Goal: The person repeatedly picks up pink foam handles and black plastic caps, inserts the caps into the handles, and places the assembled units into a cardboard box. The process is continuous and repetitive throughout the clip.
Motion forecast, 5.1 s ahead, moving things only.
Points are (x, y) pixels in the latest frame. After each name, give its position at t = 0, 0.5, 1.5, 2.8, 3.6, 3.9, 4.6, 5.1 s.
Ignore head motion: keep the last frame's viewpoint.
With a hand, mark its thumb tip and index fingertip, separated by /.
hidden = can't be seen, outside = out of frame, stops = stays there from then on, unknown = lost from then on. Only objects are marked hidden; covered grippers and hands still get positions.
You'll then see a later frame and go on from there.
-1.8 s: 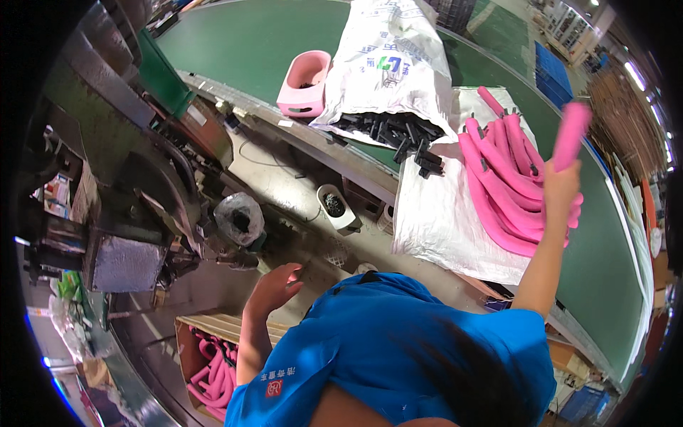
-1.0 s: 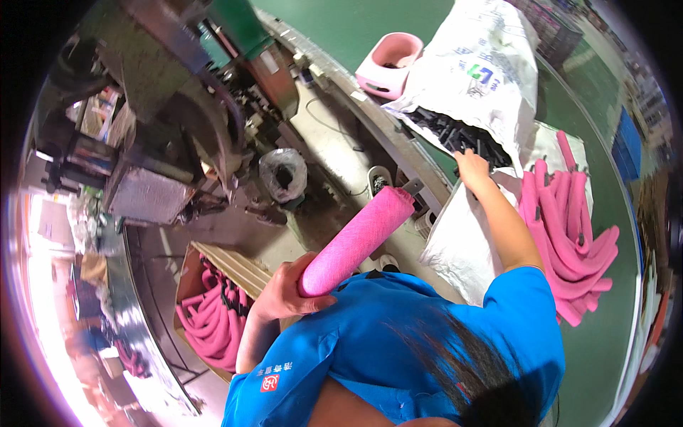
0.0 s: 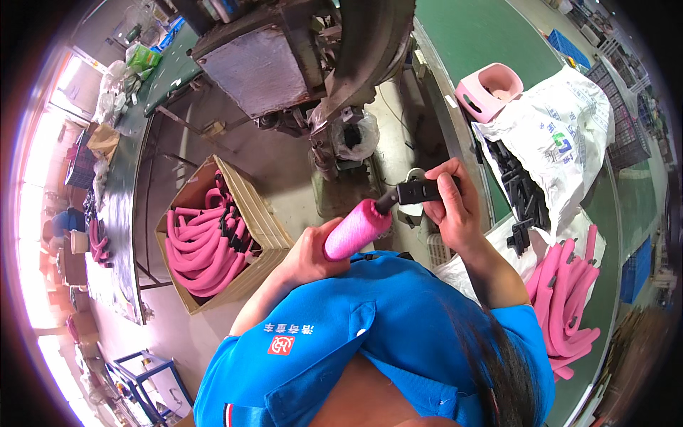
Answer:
pink foam curved handle: (350, 234) (324, 219) (312, 193) (297, 225) (301, 247) (304, 247) (296, 240) (315, 254)
black plastic cap: (419, 191) (355, 175) (342, 130) (339, 191) (324, 196) (326, 197) (315, 190) (355, 216)
left hand: (350, 259)/(352, 234) (327, 243)/(324, 224) (320, 203)/(322, 187) (291, 247)/(293, 230) (307, 266)/(298, 254) (313, 265)/(304, 255) (307, 258)/(299, 246) (320, 263)/(309, 244)
right hand: (443, 175)/(431, 181) (357, 145)/(362, 160) (348, 120)/(350, 123) (359, 149)/(352, 148) (349, 125)/(357, 123) (353, 124)/(363, 123) (322, 135)/(321, 140) (347, 170)/(334, 201)

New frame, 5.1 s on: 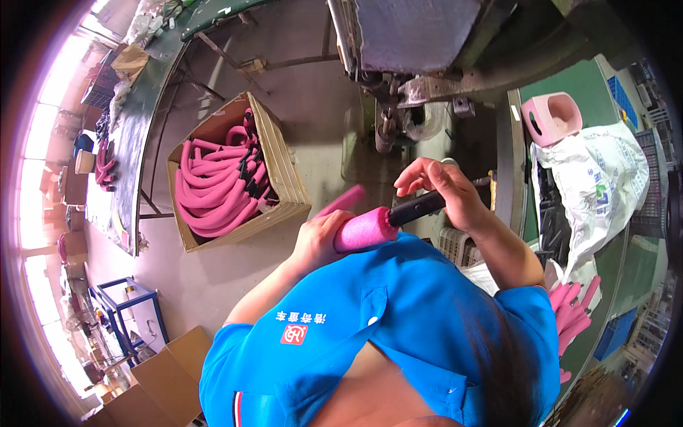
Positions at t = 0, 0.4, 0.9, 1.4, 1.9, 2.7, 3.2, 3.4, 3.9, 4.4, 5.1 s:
pink foam curved handle: (357, 233) (316, 215) (370, 218) (446, 219) (444, 222) (442, 211) (453, 226) (453, 232) (432, 212) (432, 227) (408, 241)
black plastic cap: hidden hidden hidden hidden hidden hidden hidden hidden (537, 258) (530, 234) (510, 222)
left hand: (360, 243)/(354, 220) (366, 248)/(369, 235) (291, 183)/(285, 170) (452, 204)/(460, 160) (479, 224)/(479, 167) (478, 206)/(475, 168) (456, 232)/(484, 181) (463, 238)/(484, 188) (421, 242)/(423, 222) (415, 251)/(426, 227) (389, 260)/(401, 240)
right hand: (437, 163)/(403, 187) (421, 240)/(389, 242) (488, 203)/(491, 199) (402, 260)/(407, 246) (395, 258)/(401, 244) (427, 237)/(434, 207) (460, 219)/(483, 202) (475, 204)/(478, 206) (530, 262)/(537, 267) (528, 244)/(524, 218) (506, 230)/(493, 211)

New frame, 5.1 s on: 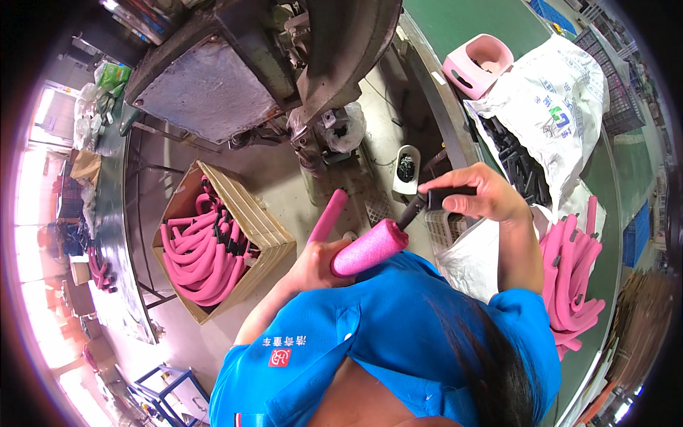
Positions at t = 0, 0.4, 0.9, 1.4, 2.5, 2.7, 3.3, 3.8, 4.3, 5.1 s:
pink foam curved handle: (363, 253) (358, 249) (365, 263) (362, 268) (393, 243) (406, 256) (407, 234) (311, 211) (298, 202) (291, 205)
black plastic cap: (448, 197) (445, 196) (442, 204) (432, 213) (445, 140) (459, 179) (467, 157) (329, 144) (304, 141) (310, 138)
left hand: (351, 277)/(356, 255) (351, 274)/(352, 255) (359, 287)/(370, 265) (359, 287)/(362, 273) (400, 282)/(403, 265) (401, 299)/(408, 282) (385, 277)/(390, 262) (320, 245)/(308, 228) (313, 239)/(303, 224) (306, 242)/(301, 233)
right hand: (445, 208)/(428, 194) (439, 209)/(423, 191) (438, 228)/(420, 207) (435, 237)/(412, 223) (457, 52)/(456, 96) (471, 84)/(478, 134) (501, 107)/(456, 120) (323, 118)/(323, 109) (290, 119)/(293, 100) (333, 113)/(342, 105)

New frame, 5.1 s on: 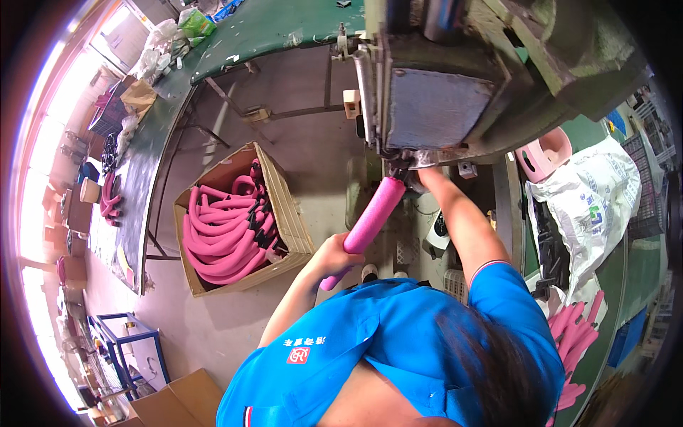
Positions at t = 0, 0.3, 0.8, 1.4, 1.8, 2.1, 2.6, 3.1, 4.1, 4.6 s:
pink foam curved handle: (369, 222) (375, 217) (372, 217) (369, 223) (352, 246) (247, 258) (220, 261) (249, 271) stops
pink foam curved handle: hidden hidden hidden hidden hidden hidden hidden hidden (531, 339) (453, 266)
black plastic cap: (400, 169) (404, 166) (404, 170) (413, 176) (396, 188) (234, 162) (257, 222) hidden hidden hidden
black plastic cap: hidden hidden hidden hidden hidden hidden hidden hidden (548, 299) (542, 283)
left hand: (363, 260)/(358, 251) (364, 257)/(360, 246) (356, 254)/(350, 244) (350, 260)/(348, 244) (339, 280)/(339, 256) (260, 268)/(258, 256) (267, 254)/(253, 238) (312, 256)/(304, 243) (429, 277)/(439, 259) (423, 286)/(439, 260)
right hand: (412, 152)/(419, 148) (420, 146)/(429, 156) (432, 153)/(429, 153) (412, 186)/(415, 187) (414, 156)/(422, 156) (415, 161)/(425, 153) (421, 164)/(417, 163) (421, 160)/(426, 175) (528, 329)/(532, 323) (540, 288)/(551, 282)

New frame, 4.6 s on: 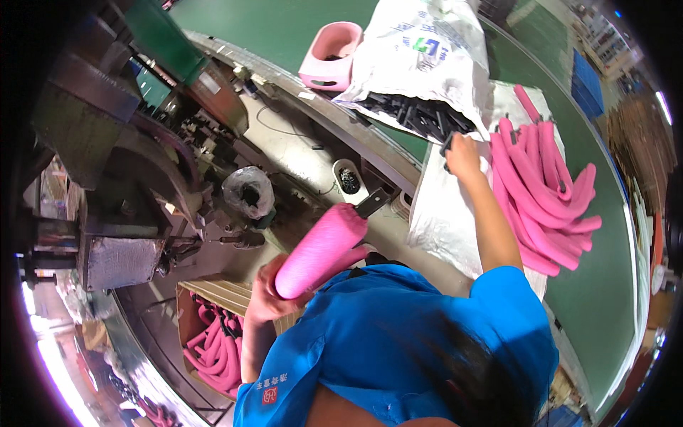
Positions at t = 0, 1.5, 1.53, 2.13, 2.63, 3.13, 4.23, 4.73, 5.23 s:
pink foam curved handle: (318, 253) (294, 288) (293, 289) (301, 300) (251, 271) (256, 266) (248, 267) (255, 292) (263, 310)
black plastic cap: (448, 146) (310, 216) (308, 217) (288, 254) (230, 229) (233, 230) (232, 222) (256, 240) (253, 259)
left hand: (311, 292)/(302, 262) (305, 311)/(292, 294) (306, 312)/(293, 295) (310, 317)/(299, 305) (268, 289)/(254, 282) (274, 282)/(264, 274) (266, 288)/(257, 277) (265, 314)/(255, 301) (277, 329)/(266, 318)
right hand: (450, 152)/(455, 137) (308, 194)/(299, 205) (306, 199)/(299, 210) (260, 230)/(276, 230) (221, 202)/(215, 191) (222, 191)/(221, 179) (247, 181)/(248, 173) (233, 214)/(233, 213) (225, 220)/(231, 219)

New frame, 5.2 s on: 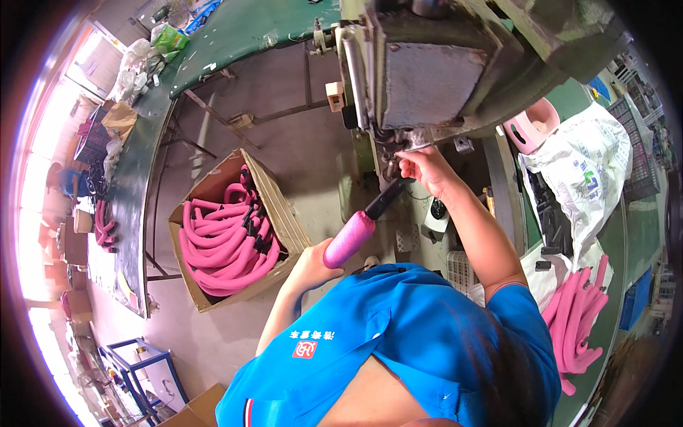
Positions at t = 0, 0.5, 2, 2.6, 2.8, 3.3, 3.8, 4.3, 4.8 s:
pink foam curved handle: (346, 243) (386, 262) (502, 247) (481, 260) (478, 258) (494, 268) (442, 257) (459, 272) (452, 276)
black plastic cap: (385, 199) (459, 270) hidden hidden hidden hidden hidden hidden hidden
black plastic cap: hidden hidden (574, 270) (574, 270) (574, 270) (574, 270) (541, 260) (508, 241) (490, 232)
left hand: (343, 269)/(339, 251) (390, 268)/(391, 251) (525, 263)/(531, 192) (506, 298)/(516, 240) (489, 285)/(497, 230) (491, 292)/(499, 223) (450, 281)/(450, 222) (459, 295)/(472, 243) (461, 303)/(466, 269)
right hand: (401, 151)/(402, 155) (498, 233)/(462, 234) (453, 291)/(455, 263) (431, 298)/(434, 265) (476, 299)/(470, 249) (493, 264)/(515, 255) (529, 251)/(535, 244) (538, 222)/(529, 230) (520, 208)/(515, 222)

